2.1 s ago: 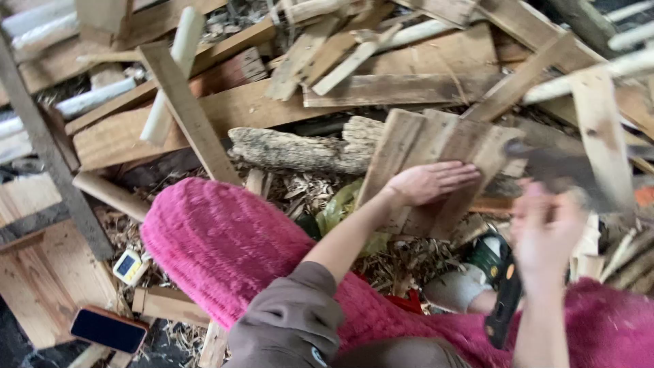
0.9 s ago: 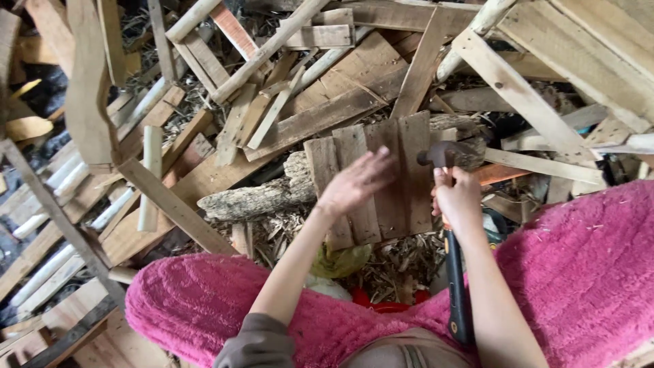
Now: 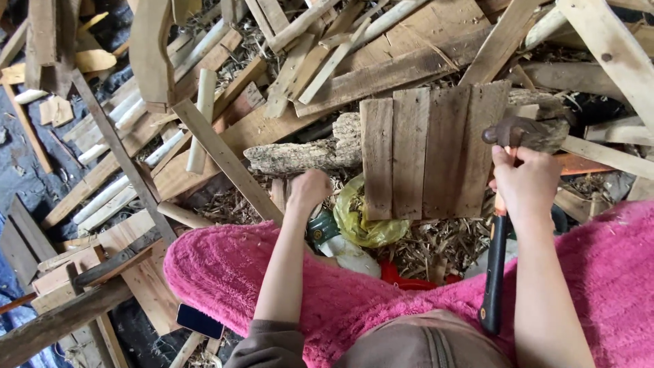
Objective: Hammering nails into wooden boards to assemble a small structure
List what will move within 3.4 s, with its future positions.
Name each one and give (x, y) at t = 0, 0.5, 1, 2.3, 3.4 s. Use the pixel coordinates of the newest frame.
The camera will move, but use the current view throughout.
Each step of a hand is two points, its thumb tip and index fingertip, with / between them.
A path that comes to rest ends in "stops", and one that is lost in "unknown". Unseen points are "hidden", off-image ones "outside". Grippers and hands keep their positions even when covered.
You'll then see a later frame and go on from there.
claw hammer with black and orange handle: (501, 210) (499, 209) (497, 208) (495, 219) (535, 225)
left hand: (328, 192)/(329, 190) (340, 200)/(340, 201) (331, 202)/(336, 193) (475, 137)/(475, 131) (482, 133)/(469, 134)
right hand: (498, 152)/(498, 167) (494, 152)/(496, 162) (494, 152)/(494, 163) (495, 159)/(505, 171) (520, 205)/(507, 212)

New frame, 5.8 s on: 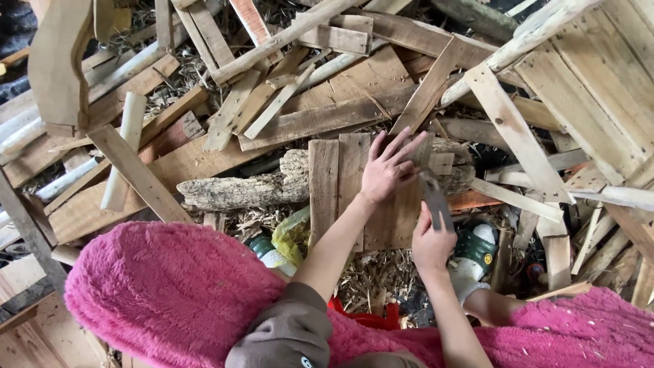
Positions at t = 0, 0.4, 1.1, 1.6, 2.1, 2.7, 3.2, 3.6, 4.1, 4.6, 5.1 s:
claw hammer with black and orange handle: (436, 213) (435, 207) (442, 212) (449, 221) (458, 189) (457, 184) (463, 212) (468, 226) (472, 231) (477, 207) (453, 183)
small panel of four wooden slats: (368, 194) (368, 194) (368, 194) (371, 198) (372, 191) (369, 189) (370, 192) (369, 198) (370, 202) (379, 203) (376, 201)
small metal nail: (419, 173) (417, 171) (424, 172) (425, 161) (426, 151) (426, 153) (427, 152) hidden hidden hidden hidden
left hand: (416, 164)/(409, 163) (420, 165)/(411, 162) (422, 168)/(411, 164) (423, 162)/(415, 156) (424, 156)/(417, 151) (426, 158)/(418, 152) (425, 158)/(417, 148) (413, 156)/(415, 149) (414, 139)/(413, 127) (419, 132)/(411, 133) (417, 133)/(414, 132)
right hand: (420, 206)/(423, 209) (419, 204)/(428, 207) (426, 208)/(428, 205) (440, 189)/(448, 184) (445, 165)/(446, 150) (441, 164)/(452, 145) (453, 168)/(467, 150) (456, 176)/(472, 157) (459, 183)/(476, 163) (447, 161)/(459, 139) (425, 162)/(431, 137)

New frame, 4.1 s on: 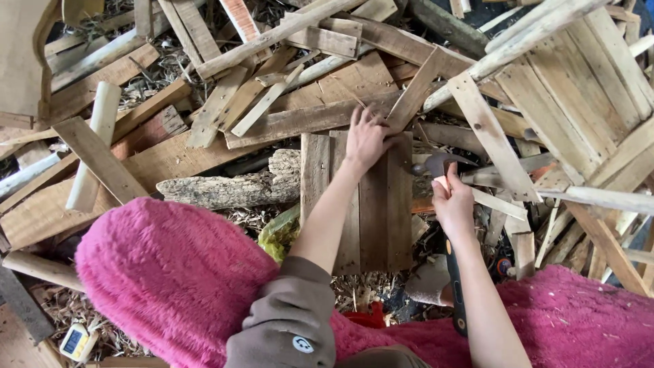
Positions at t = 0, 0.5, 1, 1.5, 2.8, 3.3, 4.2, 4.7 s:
claw hammer with black and orange handle: (450, 230) (460, 204) (438, 182) (459, 196) (432, 227) (428, 209) (421, 200) (424, 203)
small panel of four wooden slats: (357, 202) (367, 204) (365, 203) (370, 204) (356, 199) (357, 195) (356, 198) (370, 192)
left hand: (394, 143)/(393, 132) (399, 136)/(391, 137) (397, 137)/(393, 137) (400, 134)/(396, 134) (396, 134)/(391, 127) (399, 153)/(396, 140) (396, 154)/(384, 154) (408, 126)/(405, 117)
right hand: (438, 185)/(452, 166) (432, 162)/(442, 141) (412, 162)/(416, 139) (423, 155)/(429, 134) (416, 180)/(427, 180) (414, 175)/(425, 173) (412, 175)/(417, 177) (417, 177)/(421, 178)

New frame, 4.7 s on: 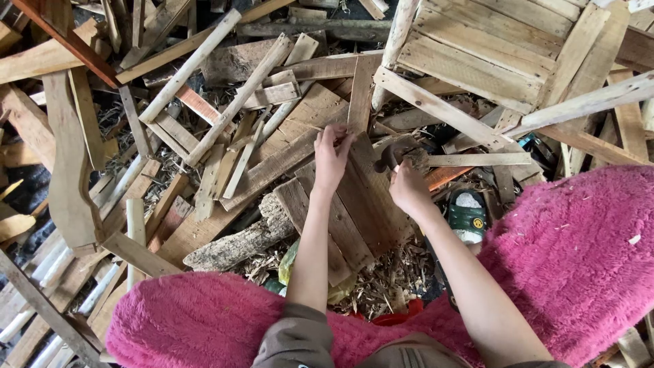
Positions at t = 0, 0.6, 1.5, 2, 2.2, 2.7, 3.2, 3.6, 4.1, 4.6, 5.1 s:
claw hammer with black and orange handle: (411, 194) (409, 194) (424, 206) (405, 187) (400, 192) (399, 189) (408, 191) (404, 194) (400, 192) (400, 189) (406, 191)
small panel of four wooden slats: (344, 209) (345, 213) (353, 220) stops
left hand: (355, 136)/(349, 130) (370, 155)/(368, 150) (373, 160)/(369, 150) (376, 160)/(371, 156) stops
right hand: (392, 174)/(400, 172) (388, 176)/(399, 173) (395, 173)/(401, 170) (384, 169)/(388, 156) (377, 170)/(379, 175) (376, 169)/(381, 169) (386, 168)/(389, 170) (381, 175)/(385, 171) (378, 173)/(384, 162) (380, 172)/(382, 174) (385, 171)/(388, 167)

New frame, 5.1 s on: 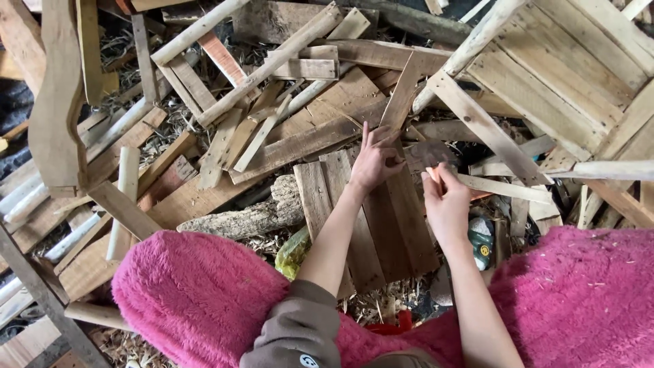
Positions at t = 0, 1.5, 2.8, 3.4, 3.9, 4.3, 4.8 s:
claw hammer with black and orange handle: (441, 202) (459, 213) (439, 206) (441, 208) (450, 221) (437, 208) (437, 209)
left hand: (404, 166)/(398, 161) (411, 168)/(402, 159) (408, 171)/(401, 161) (407, 173)/(401, 162) (395, 162)/(394, 143) (397, 153)/(382, 146) (395, 155)/(381, 151)
right hand: (425, 178)/(427, 174) (431, 177)/(431, 152) (417, 183)/(417, 173) (419, 186)/(419, 166) (427, 190)/(427, 166) (418, 190)/(416, 169) (411, 191)/(411, 168)

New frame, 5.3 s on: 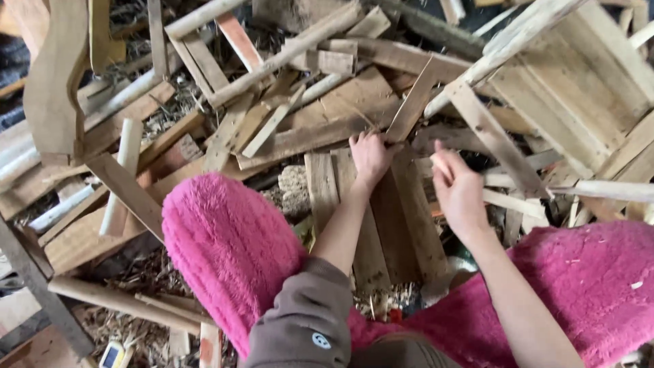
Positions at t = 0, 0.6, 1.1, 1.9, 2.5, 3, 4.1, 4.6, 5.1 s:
claw hammer with black and orange handle: (455, 194) (451, 207) (460, 210) (453, 215) (457, 201) (456, 205) (437, 204) (453, 253) (453, 244)
small panel of four wooden slats: (376, 220) (379, 228) (378, 221) (375, 224) (377, 221) (376, 226) (370, 222) (368, 216) (385, 201)
left hand: (402, 149)/(392, 146) (399, 149)/(390, 145) (402, 152)/(392, 149) (403, 154)/(391, 152) (400, 148)/(391, 146) (400, 147)/(391, 145) (394, 152)/(386, 149) (392, 147)/(384, 145) (432, 120)/(418, 122)
right hand: (428, 174)/(428, 155) (428, 177)/(427, 160) (432, 179)/(434, 157) (430, 177)/(431, 163) (437, 177)/(441, 160) (440, 179)/(442, 162) (420, 177)/(426, 163) (450, 220)/(458, 201) (461, 185)/(449, 192)

